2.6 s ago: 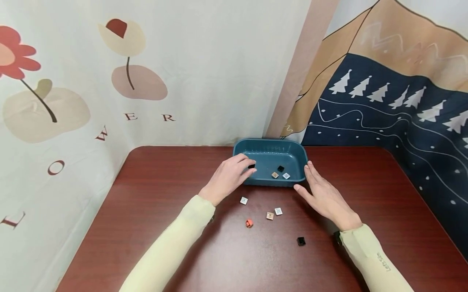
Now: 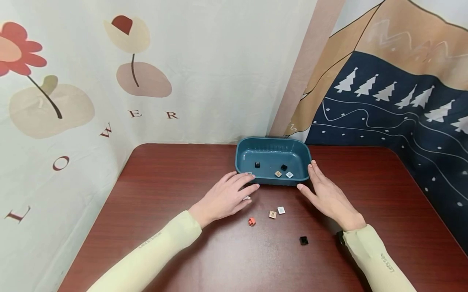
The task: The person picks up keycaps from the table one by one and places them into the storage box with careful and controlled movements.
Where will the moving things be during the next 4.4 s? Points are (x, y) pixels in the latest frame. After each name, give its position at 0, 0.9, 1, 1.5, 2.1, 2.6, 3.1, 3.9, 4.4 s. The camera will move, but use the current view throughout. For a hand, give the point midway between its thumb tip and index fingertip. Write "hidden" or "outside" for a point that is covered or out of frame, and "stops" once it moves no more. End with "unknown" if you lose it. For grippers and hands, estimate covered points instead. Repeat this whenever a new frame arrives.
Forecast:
left hand: (248, 194) (245, 207) (244, 207) (235, 206) (239, 203) (243, 191) (246, 184) (250, 168) (249, 166)

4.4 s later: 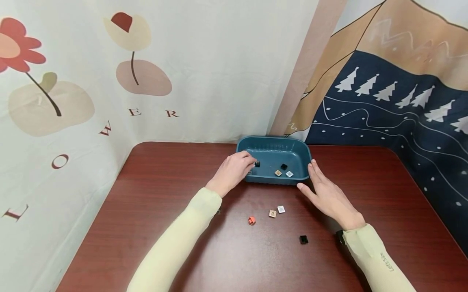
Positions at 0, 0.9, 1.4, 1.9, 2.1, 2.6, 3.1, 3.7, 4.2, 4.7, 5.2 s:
left hand: (249, 165) (248, 171) (247, 190) (254, 212) (256, 221) (253, 228) (243, 226) (242, 215) (248, 203) (252, 181) (246, 168)

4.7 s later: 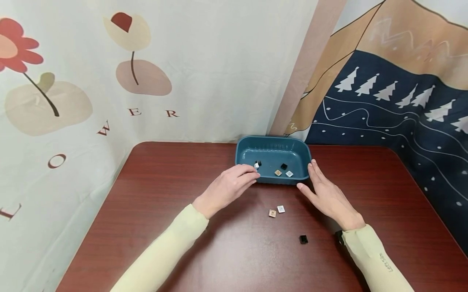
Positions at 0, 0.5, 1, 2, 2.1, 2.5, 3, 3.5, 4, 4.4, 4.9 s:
left hand: (252, 181) (246, 168) (248, 167) (240, 162) (239, 163) (237, 164) unknown

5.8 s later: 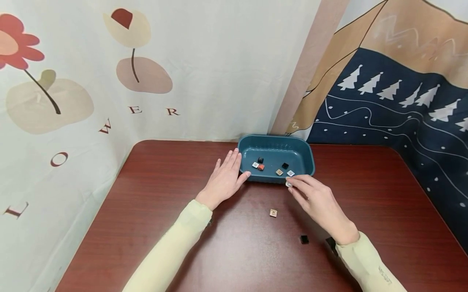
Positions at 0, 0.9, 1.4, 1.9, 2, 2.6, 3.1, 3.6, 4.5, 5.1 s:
white keycap: (289, 184) (284, 167) (279, 166) hidden hidden hidden hidden hidden hidden hidden
right hand: (281, 186) (276, 168) (271, 167) (271, 163) (271, 164) (275, 175) (284, 193) (286, 217) (292, 240) (295, 236)

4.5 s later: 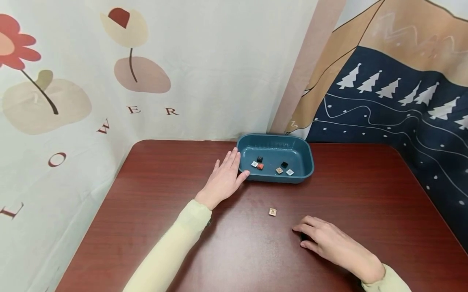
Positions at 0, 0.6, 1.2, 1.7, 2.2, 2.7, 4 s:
black keycap: (303, 237) (304, 231) (305, 218) (306, 199) (305, 184) (301, 173) (279, 164)
right hand: (291, 239) (293, 235) (293, 220) (295, 202) (294, 187) (291, 175) (269, 166)

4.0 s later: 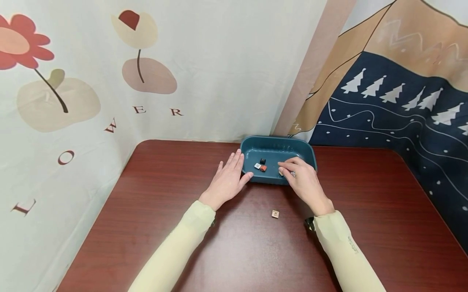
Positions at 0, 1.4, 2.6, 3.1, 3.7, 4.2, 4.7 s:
black keycap: (282, 166) (265, 173) stops
tan keycap: (275, 214) (275, 214) hidden (278, 219) (284, 202) (291, 183) (290, 169)
right hand: (273, 167) (270, 202) (266, 219) (270, 223) (275, 205) (282, 186) (280, 171)

